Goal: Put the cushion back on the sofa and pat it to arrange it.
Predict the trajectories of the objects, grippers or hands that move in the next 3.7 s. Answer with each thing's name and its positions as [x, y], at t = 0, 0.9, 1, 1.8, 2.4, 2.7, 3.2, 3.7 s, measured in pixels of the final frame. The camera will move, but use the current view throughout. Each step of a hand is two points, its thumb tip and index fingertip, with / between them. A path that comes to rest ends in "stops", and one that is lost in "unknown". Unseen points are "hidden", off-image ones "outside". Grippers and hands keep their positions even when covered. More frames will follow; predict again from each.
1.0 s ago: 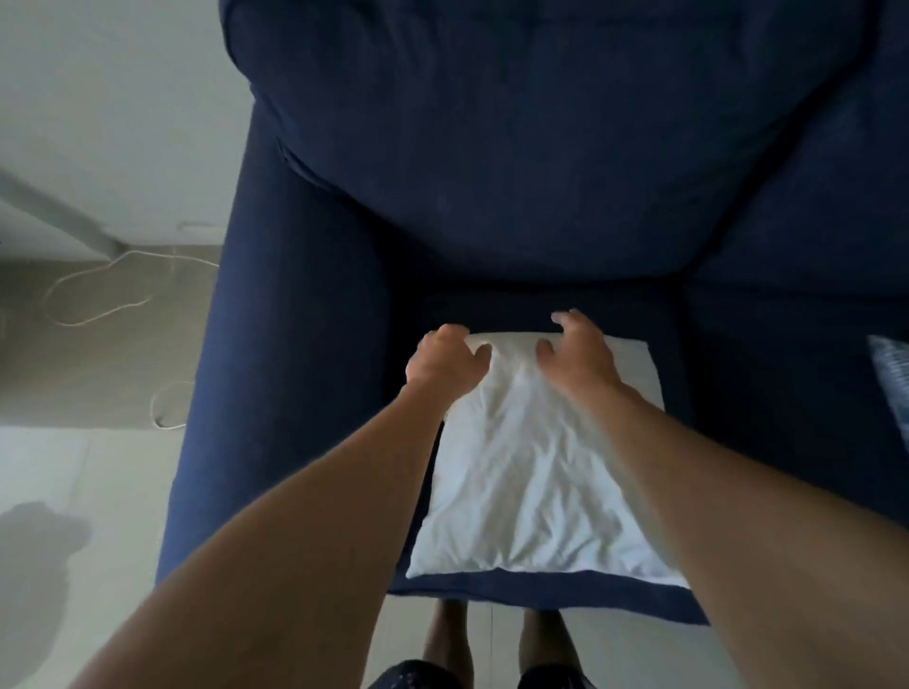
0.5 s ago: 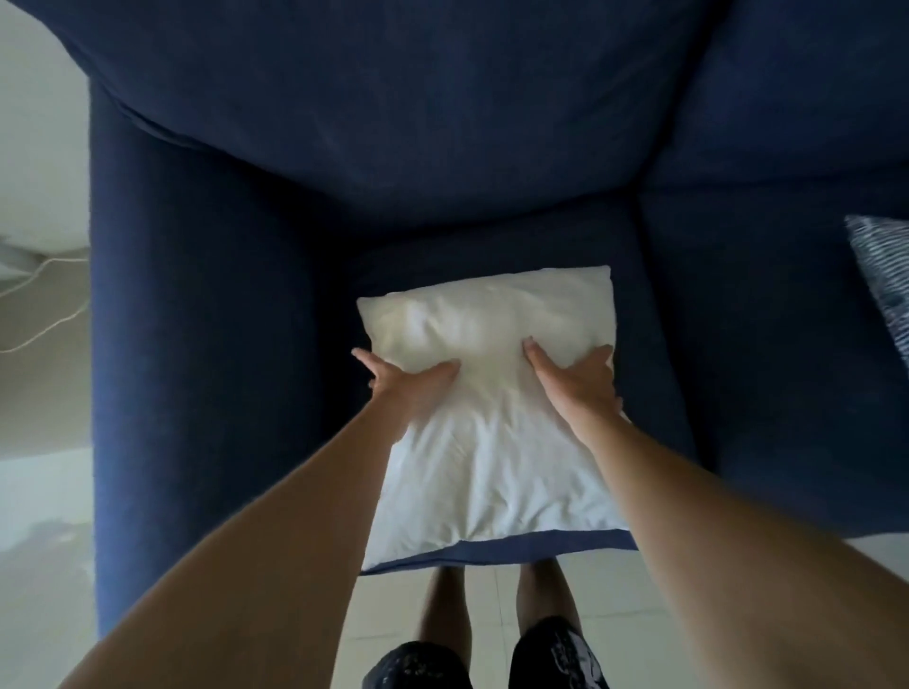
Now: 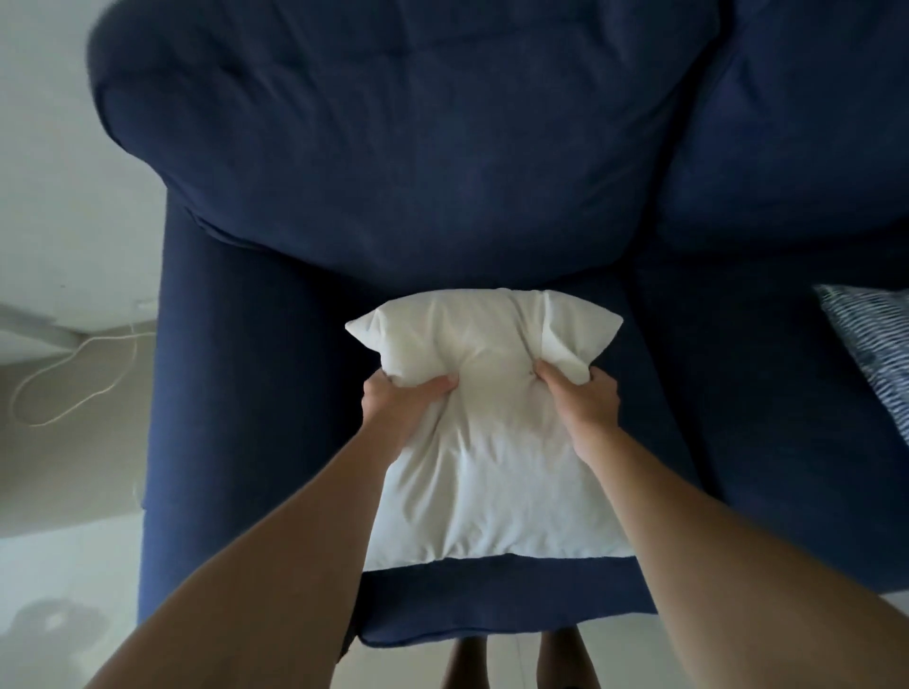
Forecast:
white square cushion: [493, 419] [456, 265] [458, 261] [458, 262] [460, 239] [459, 229] [459, 228] [444, 209]
left hand: [461, 372]/[413, 372] [422, 286]/[343, 242] [438, 279]/[377, 214] [436, 259]/[407, 206] [428, 248]/[396, 184] [427, 220]/[313, 186] [435, 200]/[373, 189] [396, 195]/[338, 174]
right hand: [533, 360]/[561, 369] [512, 288]/[577, 218] [506, 282]/[541, 205] [507, 216]/[509, 203] [517, 213]/[523, 186] [508, 181]/[602, 134] [508, 152]/[565, 162] [500, 141]/[570, 132]

